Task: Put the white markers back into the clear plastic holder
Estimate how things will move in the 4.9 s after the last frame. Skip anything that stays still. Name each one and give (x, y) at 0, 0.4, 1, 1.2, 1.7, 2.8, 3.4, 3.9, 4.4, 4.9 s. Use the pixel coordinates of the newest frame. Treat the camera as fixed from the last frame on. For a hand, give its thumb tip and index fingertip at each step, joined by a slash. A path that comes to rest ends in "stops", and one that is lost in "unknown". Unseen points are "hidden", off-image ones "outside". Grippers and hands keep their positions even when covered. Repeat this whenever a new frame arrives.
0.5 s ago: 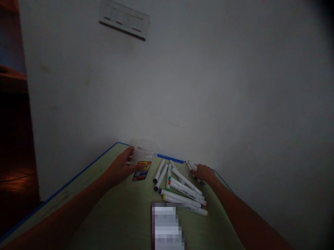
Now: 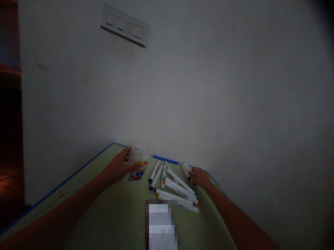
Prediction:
white marker with blue cap: (169, 168) (169, 168) (169, 168) (169, 168) (169, 168) (169, 168) (179, 170) (181, 169) stops
white marker with light blue cap: (181, 181) (179, 181) (183, 170) (183, 169) (182, 168) (184, 170) stops
right hand: (190, 172)/(191, 174) (187, 188)/(188, 190) (184, 174)/(188, 173) (184, 174)/(190, 173) (184, 171)/(189, 172) (182, 170)/(182, 165) (180, 173)/(183, 173) (181, 170)/(187, 169) (181, 170)/(187, 170) (184, 170)/(187, 171)

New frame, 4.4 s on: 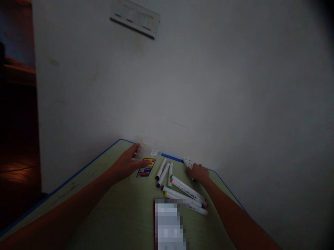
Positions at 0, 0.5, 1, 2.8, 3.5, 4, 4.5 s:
white marker with orange cap: (189, 192) (189, 192) (189, 192) (189, 192) (192, 194) (209, 181) (204, 176)
white marker with teal-green cap: (188, 187) (188, 187) (186, 187) (188, 172) (186, 169) stops
right hand: (188, 168)/(194, 169) (191, 168)/(194, 170) (193, 192)/(194, 194) (189, 171)/(193, 177) (191, 196)/(191, 198) (209, 177)/(210, 181) (199, 167)/(204, 174)

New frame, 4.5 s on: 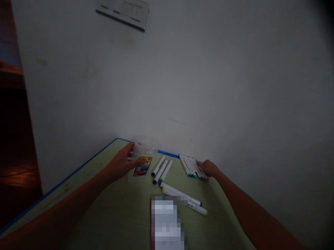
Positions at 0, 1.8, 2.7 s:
white marker with dark violet cap: (182, 194) (181, 194) (179, 164)
right hand: (197, 163)/(202, 169) (190, 200)/(190, 200) (180, 164)/(182, 163)

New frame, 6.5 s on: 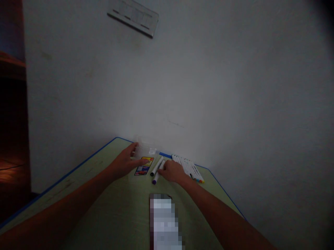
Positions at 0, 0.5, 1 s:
white marker with purple cap: (159, 172) (172, 168) hidden
right hand: (159, 169)/(165, 170) (173, 165)/(175, 164) (164, 162)/(168, 162)

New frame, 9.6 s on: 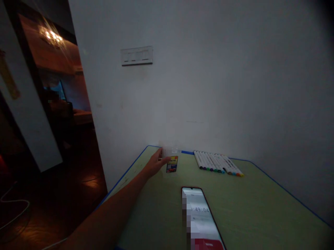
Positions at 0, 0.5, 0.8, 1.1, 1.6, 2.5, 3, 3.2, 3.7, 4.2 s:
clear plastic holder: (171, 159) (171, 158) (170, 159) (169, 157) (178, 150) (167, 145) (168, 154) (169, 156) (169, 158) (172, 160)
white marker with yellow cap: (234, 165) (234, 165) (234, 165) (234, 165) (234, 165) (234, 165) (234, 165) (234, 165) (235, 162) (254, 145)
left hand: (170, 158)/(170, 151) (168, 154)/(170, 150) (163, 150)/(169, 150) (160, 149)/(163, 149) (179, 156)/(173, 154) (169, 142)/(168, 147) (169, 153)/(168, 144) (169, 157)/(167, 149) (169, 160)/(165, 147) (169, 163)/(169, 149)

